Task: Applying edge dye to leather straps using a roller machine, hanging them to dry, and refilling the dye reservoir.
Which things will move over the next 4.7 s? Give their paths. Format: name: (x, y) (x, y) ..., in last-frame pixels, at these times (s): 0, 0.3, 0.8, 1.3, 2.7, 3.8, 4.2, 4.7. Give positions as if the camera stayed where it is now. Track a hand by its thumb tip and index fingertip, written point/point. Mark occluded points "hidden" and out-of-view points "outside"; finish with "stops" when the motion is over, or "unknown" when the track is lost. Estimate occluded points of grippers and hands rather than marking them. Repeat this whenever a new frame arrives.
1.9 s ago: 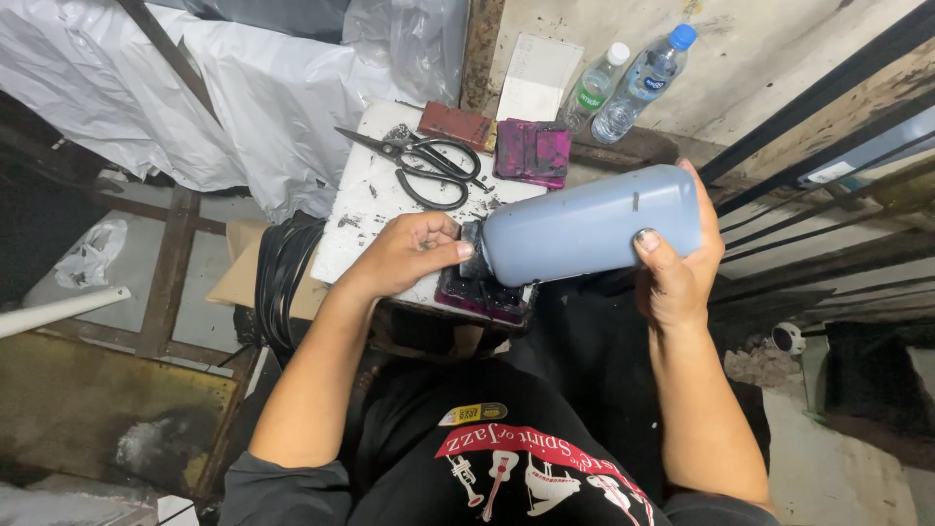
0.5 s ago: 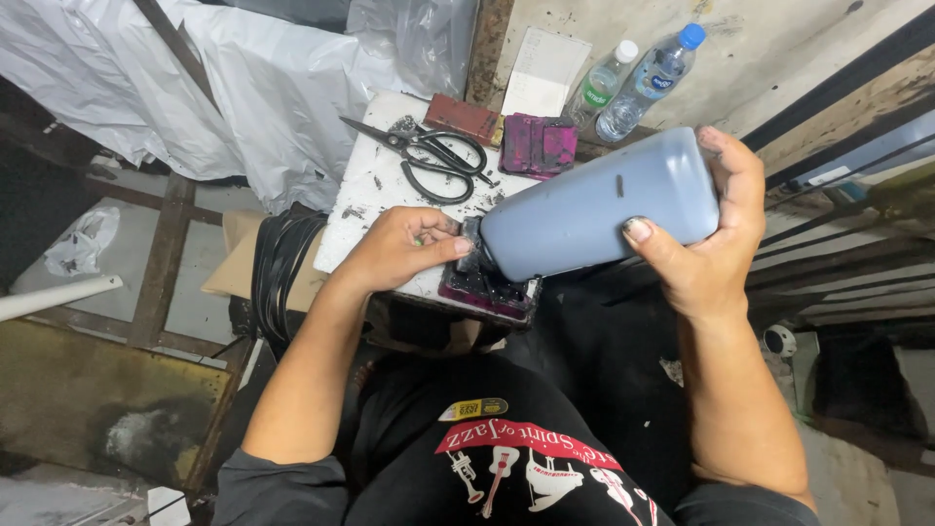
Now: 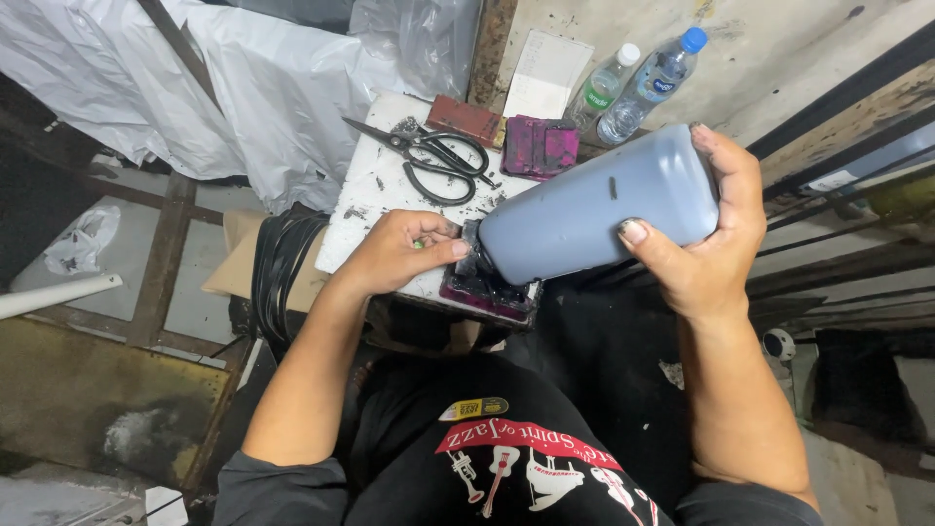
large blue-grey plastic dye bottle: (598, 210) (597, 210) (583, 210) (574, 213) (562, 212) stops
black dye-stained bottle cap: (467, 248) (463, 247) (454, 239) (449, 237) (440, 233) stops
left hand: (465, 248)/(465, 254) (461, 245)/(457, 261) (445, 240)/(441, 248) (439, 234)/(427, 254) (426, 227)/(420, 247) (427, 224)/(409, 248) stops
right hand: (633, 224)/(701, 137) (632, 225)/(699, 136) (613, 228)/(683, 138) (602, 228)/(667, 139) (587, 224)/(646, 135) (581, 222)/(642, 133) (581, 223)/(644, 130) (586, 221)/(652, 131)

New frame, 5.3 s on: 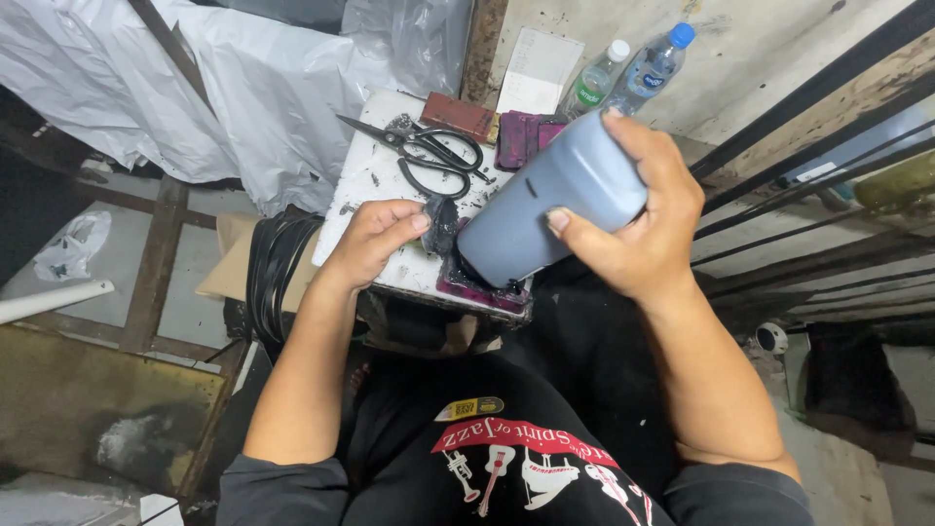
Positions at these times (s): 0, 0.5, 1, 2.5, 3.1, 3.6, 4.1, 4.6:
left hand: (426, 218)/(414, 241) (426, 218)/(418, 242) (425, 220)/(411, 244) (418, 219)/(398, 246) (420, 220)/(396, 245) (421, 221)/(411, 249) (418, 221)/(392, 247) (415, 218)/(388, 245)
right hand: (559, 209)/(610, 122) (535, 214)/(586, 121) (569, 204)/(625, 113) (551, 197)/(612, 100) (531, 201)/(580, 111) (551, 198)/(605, 106) (554, 193)/(611, 100) (535, 195)/(589, 99)

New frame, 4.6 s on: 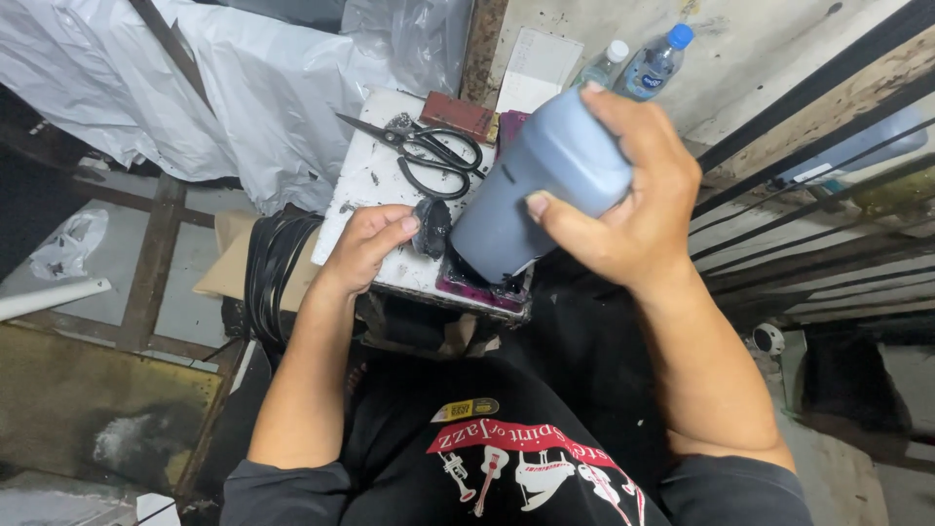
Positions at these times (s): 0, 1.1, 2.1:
right hand: (535, 195)/(589, 100) (525, 188)/(571, 87) (513, 199)/(551, 107)

